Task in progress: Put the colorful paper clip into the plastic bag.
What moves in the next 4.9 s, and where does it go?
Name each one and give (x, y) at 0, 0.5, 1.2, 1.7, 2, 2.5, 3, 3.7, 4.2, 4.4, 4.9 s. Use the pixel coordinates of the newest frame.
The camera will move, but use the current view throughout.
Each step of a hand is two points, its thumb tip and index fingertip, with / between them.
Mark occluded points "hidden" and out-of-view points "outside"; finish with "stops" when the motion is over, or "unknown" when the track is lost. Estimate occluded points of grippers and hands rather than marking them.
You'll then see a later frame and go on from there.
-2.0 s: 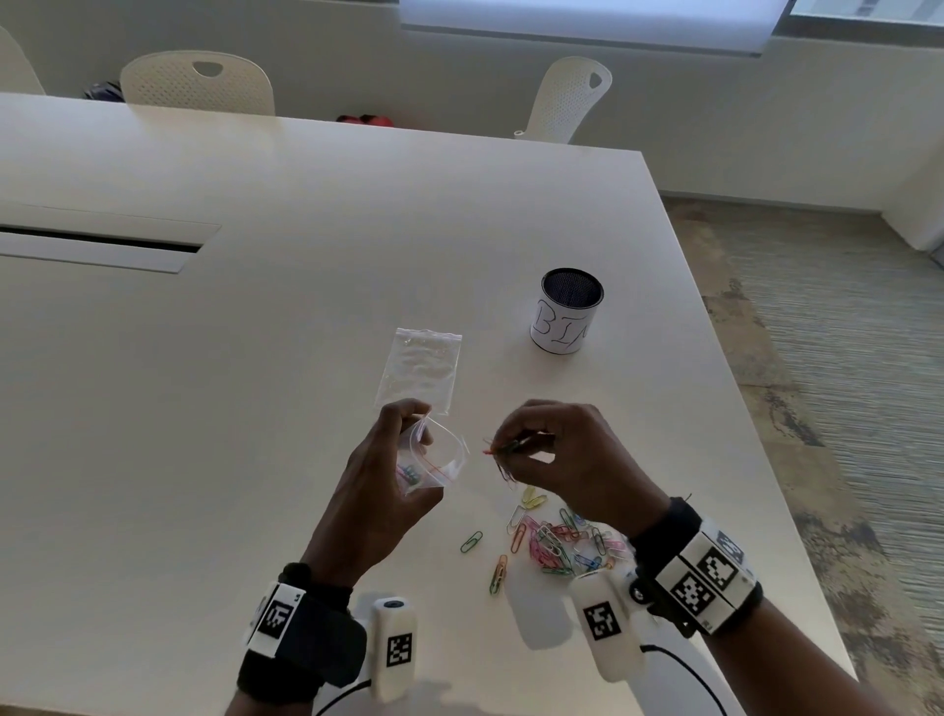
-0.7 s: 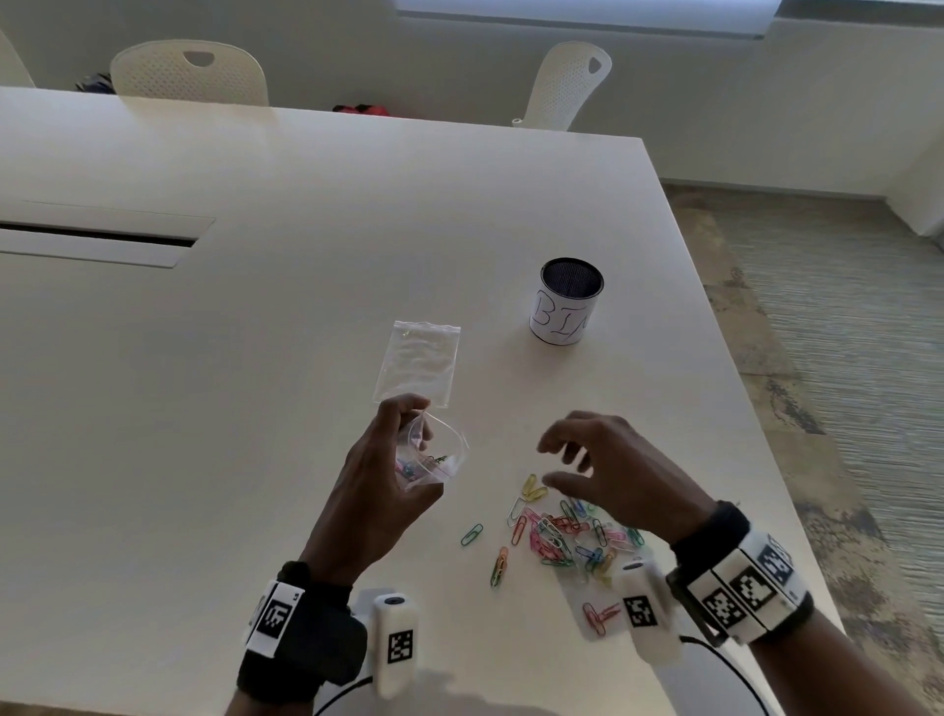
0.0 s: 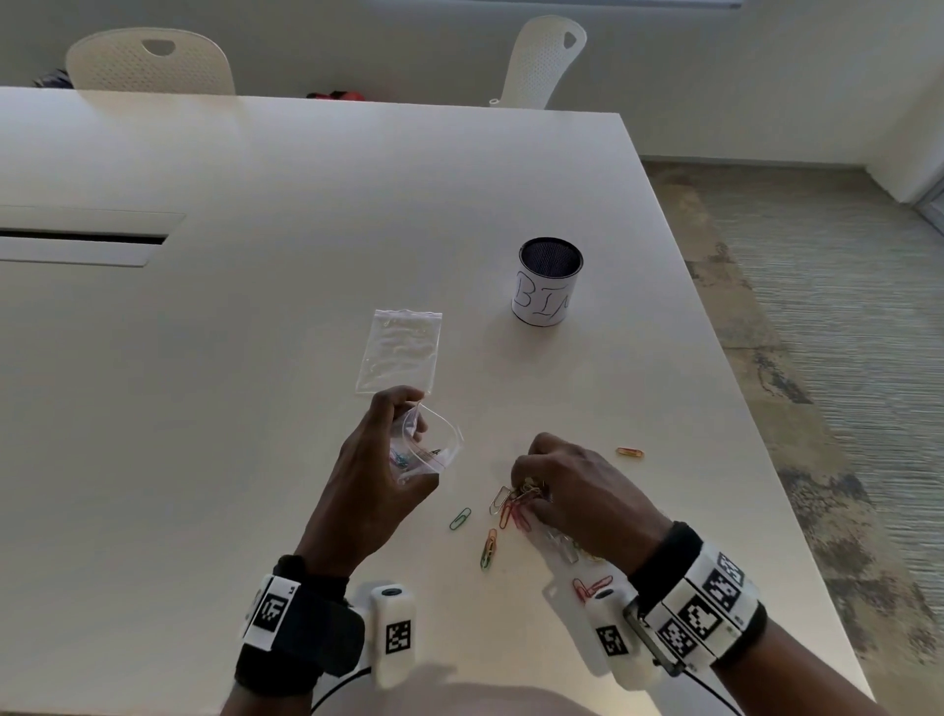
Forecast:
bunch of colorful paper clips: (527, 506) (539, 511) (593, 491) (593, 491) (593, 491) (593, 491) (558, 514) (536, 506) (512, 511) stops
right hand: (520, 496)/(507, 481) (527, 472)/(523, 466) (443, 419)/(436, 407) (416, 436)/(401, 429) (468, 411)/(458, 401) (639, 448)/(627, 427) (559, 563)/(569, 477) (555, 490)/(547, 492) (497, 440)/(496, 431) (451, 434)/(446, 429) (449, 426)/(435, 414)

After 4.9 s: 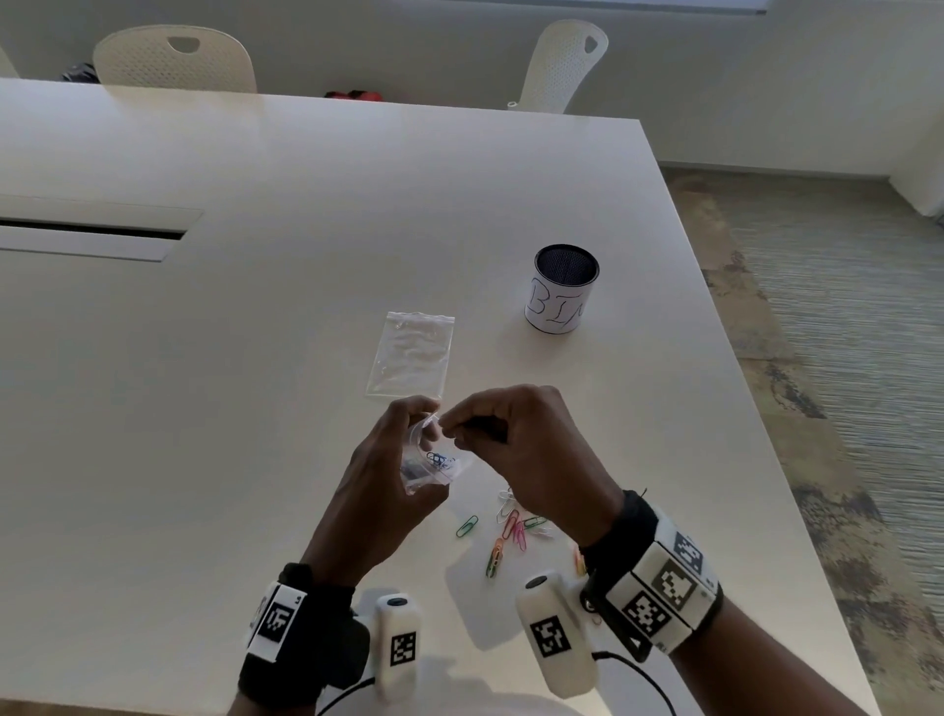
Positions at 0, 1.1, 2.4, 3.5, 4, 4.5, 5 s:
bunch of colorful paper clips: (515, 528) (533, 520) (539, 499) (549, 516) (549, 501) (553, 518) (548, 508)
right hand: (460, 434)/(446, 422) (515, 505)/(513, 507) (523, 447)/(519, 435) (517, 480)/(511, 440) (528, 513)/(516, 490) (540, 503)/(526, 508) (542, 484)/(532, 494)

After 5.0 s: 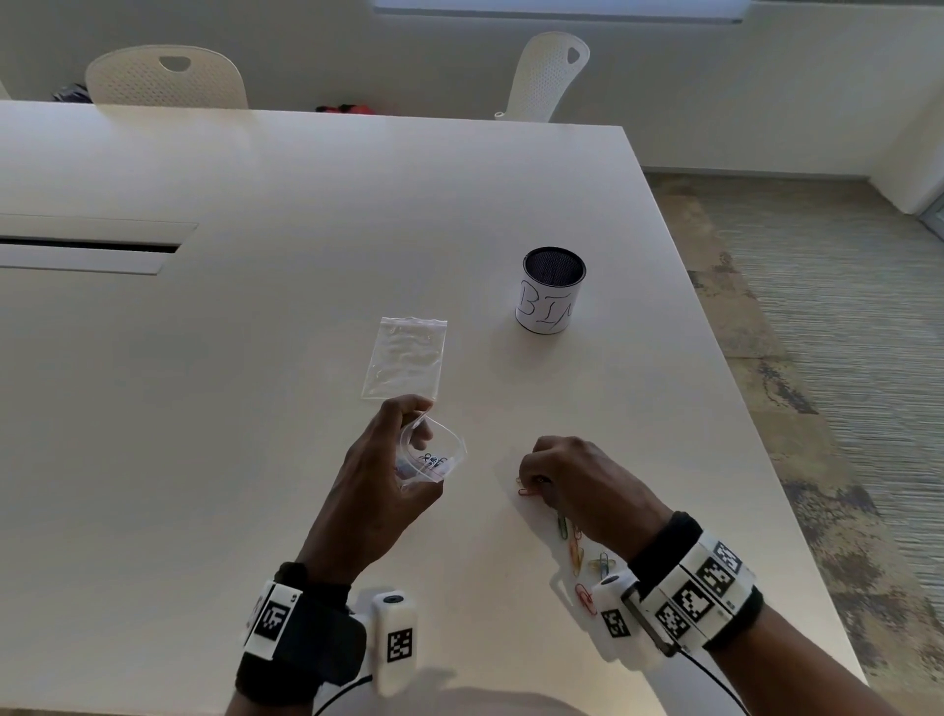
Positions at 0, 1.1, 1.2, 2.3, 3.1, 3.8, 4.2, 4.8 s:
bunch of colorful paper clips: (543, 502) (438, 452) (447, 457) (573, 525) (548, 489) (537, 477) (534, 458) (432, 451)
right hand: (537, 479)/(527, 489) (447, 436)/(437, 423) (460, 427)/(451, 417) (611, 620)/(641, 529) (536, 518)/(554, 442) (543, 458)/(528, 460) (525, 437)/(520, 421) (444, 454)/(427, 437)

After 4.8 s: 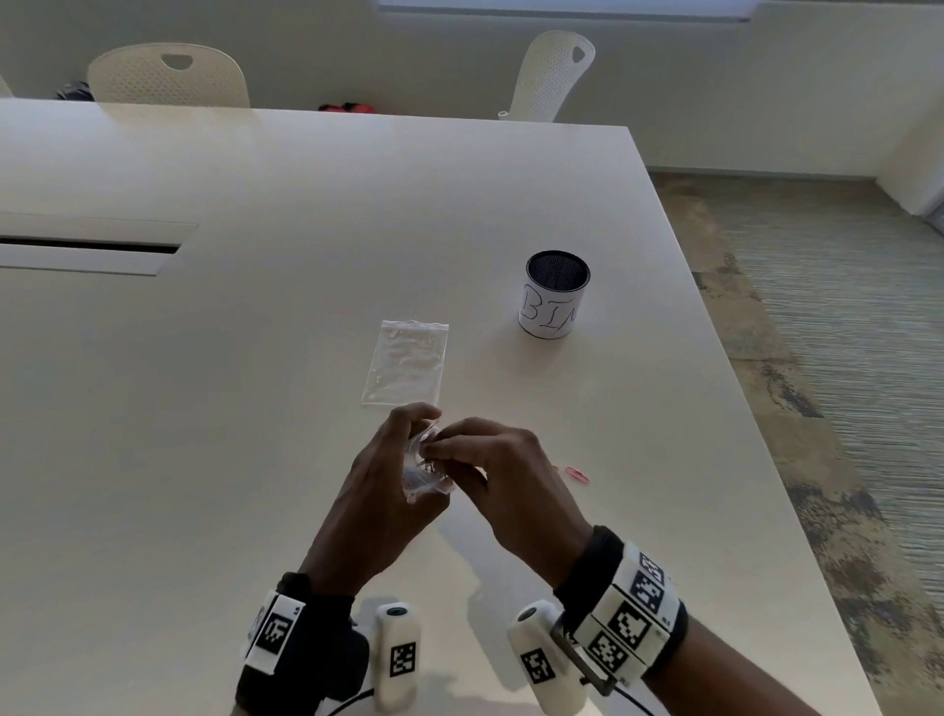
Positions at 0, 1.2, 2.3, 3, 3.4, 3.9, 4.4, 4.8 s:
clear zip plastic bag: (425, 464) (442, 457) stops
bunch of colorful paper clips: (432, 462) (516, 499) (449, 462) (540, 512) (522, 510) (526, 482) (449, 466) (445, 472)
right hand: (444, 464)/(427, 446) (524, 497)/(517, 497) (461, 447)/(450, 437) (551, 527)/(509, 489) (530, 498)/(526, 508) (539, 470)/(543, 470) (462, 454)/(447, 446) (494, 490)/(493, 482)

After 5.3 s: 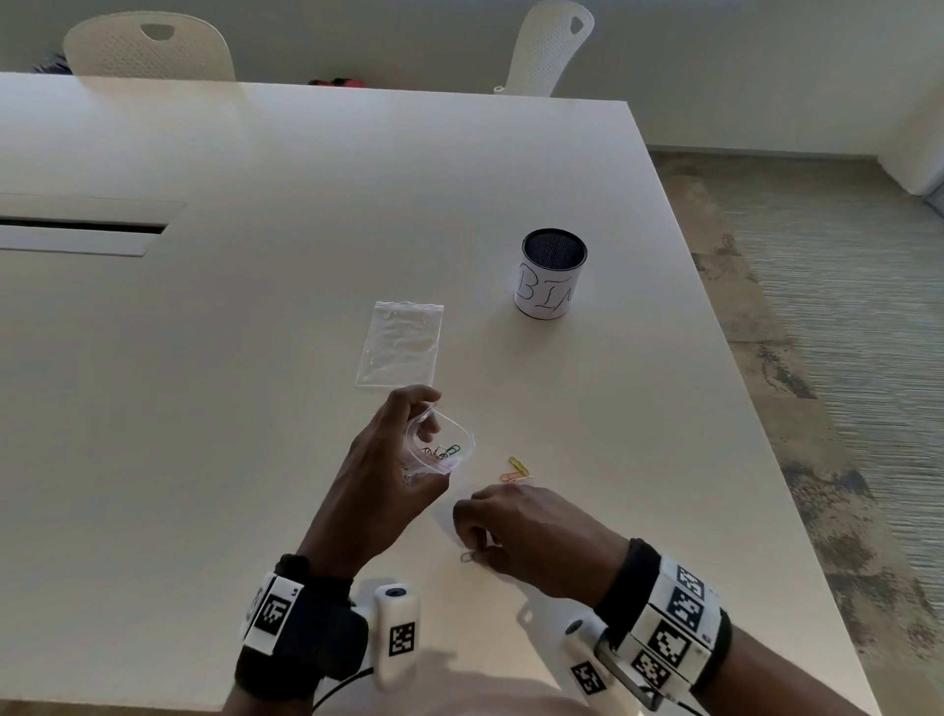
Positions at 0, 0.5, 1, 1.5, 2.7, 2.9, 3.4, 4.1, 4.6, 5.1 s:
right hand: (474, 547)/(472, 542) (490, 507)/(500, 505) (524, 481)/(521, 485) (503, 479)/(510, 472) (462, 423)/(449, 418) (453, 433)/(443, 422) (516, 452)/(511, 457) (519, 512)/(507, 511) (526, 511)/(515, 497) (498, 473)/(493, 471)

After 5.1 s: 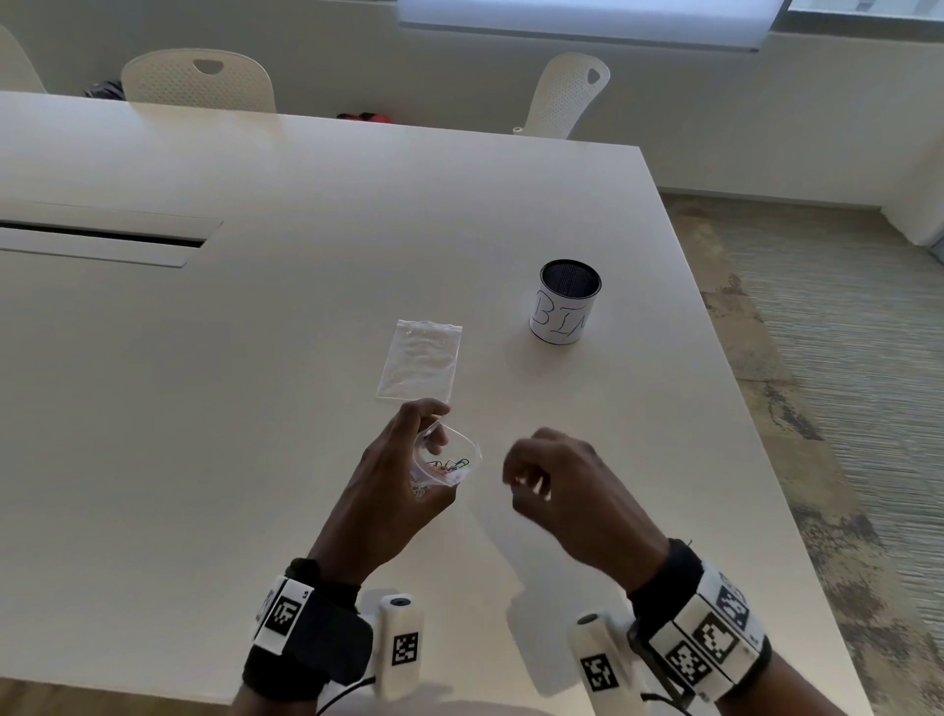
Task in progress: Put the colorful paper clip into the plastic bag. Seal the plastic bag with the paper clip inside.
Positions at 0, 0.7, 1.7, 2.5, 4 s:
clear zip plastic bag: (445, 456) (421, 443) (535, 490) (542, 501) (542, 496)
bunch of colorful paper clips: (445, 468) hidden (534, 511) stops
left hand: (457, 485)/(447, 416) (447, 467)/(434, 391) (503, 458)/(500, 427) (541, 452)/(538, 443) (523, 455)/(513, 458)
right hand: (514, 485)/(509, 482) (435, 457)/(434, 456) (580, 457)/(585, 450) (557, 452)/(559, 448) (579, 451)/(588, 458)

